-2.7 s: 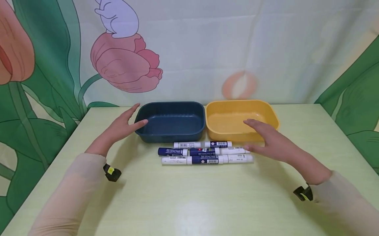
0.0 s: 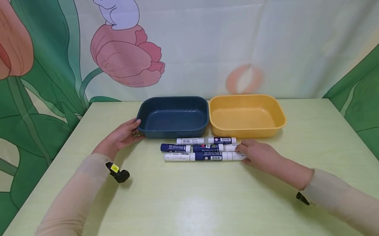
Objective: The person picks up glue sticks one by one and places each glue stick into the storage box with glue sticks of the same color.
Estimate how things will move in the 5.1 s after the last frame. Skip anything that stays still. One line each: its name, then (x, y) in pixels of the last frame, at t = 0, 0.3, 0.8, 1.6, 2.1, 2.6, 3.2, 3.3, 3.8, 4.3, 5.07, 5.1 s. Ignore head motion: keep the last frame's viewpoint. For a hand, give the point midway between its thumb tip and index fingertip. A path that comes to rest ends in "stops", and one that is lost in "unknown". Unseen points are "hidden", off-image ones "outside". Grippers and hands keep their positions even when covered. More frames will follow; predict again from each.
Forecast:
white glue stick: (239, 156) (239, 156) (241, 150) (252, 116) (246, 100) (233, 96) (224, 105) (223, 107) (218, 116) (216, 118) stops
right hand: (231, 153) (232, 153) (234, 149) (239, 117) (234, 102) (222, 97) (214, 105) (213, 107) (209, 116) (207, 120) (210, 121) (210, 121)

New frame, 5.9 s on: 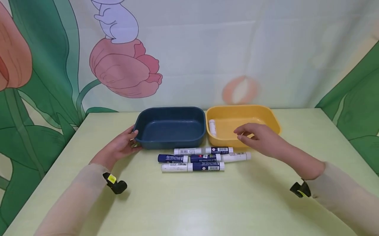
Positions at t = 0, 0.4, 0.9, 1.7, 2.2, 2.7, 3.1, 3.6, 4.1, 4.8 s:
white glue stick: (236, 157) (236, 157) (236, 157) (230, 156) (229, 156) (230, 156) (231, 154) (234, 149) (235, 142) (234, 124)
right hand: (227, 134) (234, 156) (229, 160) (221, 153) (222, 153) (223, 154) (224, 153) (226, 148) (227, 142) (221, 123)

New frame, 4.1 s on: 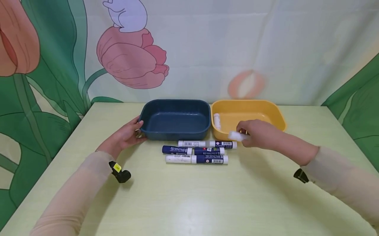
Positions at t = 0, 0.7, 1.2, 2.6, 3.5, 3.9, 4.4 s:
white glue stick: (240, 137) (240, 119) (235, 117) (224, 124) stops
right hand: (231, 136) (226, 117) (223, 114) (216, 121) (223, 118) (224, 127) (222, 143)

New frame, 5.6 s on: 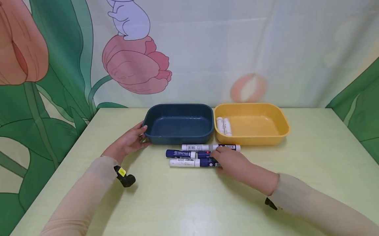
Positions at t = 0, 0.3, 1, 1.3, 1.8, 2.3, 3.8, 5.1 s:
dark blue glue stick: (211, 163) (210, 163) (211, 161) (211, 157) (219, 131) (203, 106) (183, 126) (199, 127)
right hand: (207, 158) (208, 158) (210, 157) (212, 155) (212, 133) (196, 105) (178, 127) (210, 134)

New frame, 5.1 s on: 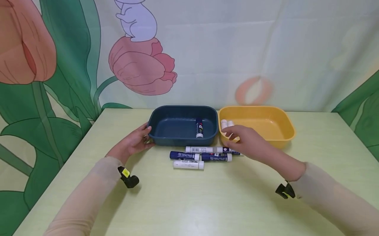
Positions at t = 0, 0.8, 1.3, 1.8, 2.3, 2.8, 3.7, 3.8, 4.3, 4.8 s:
dark blue glue stick: (217, 157) (217, 157) (210, 157) (210, 157) (212, 155) (219, 149) (198, 116) (196, 118) (193, 121) (190, 126)
right hand: (215, 136) (211, 153) (207, 154) (206, 152) (209, 153) (211, 148) (192, 112) (190, 113) (188, 117) (185, 124)

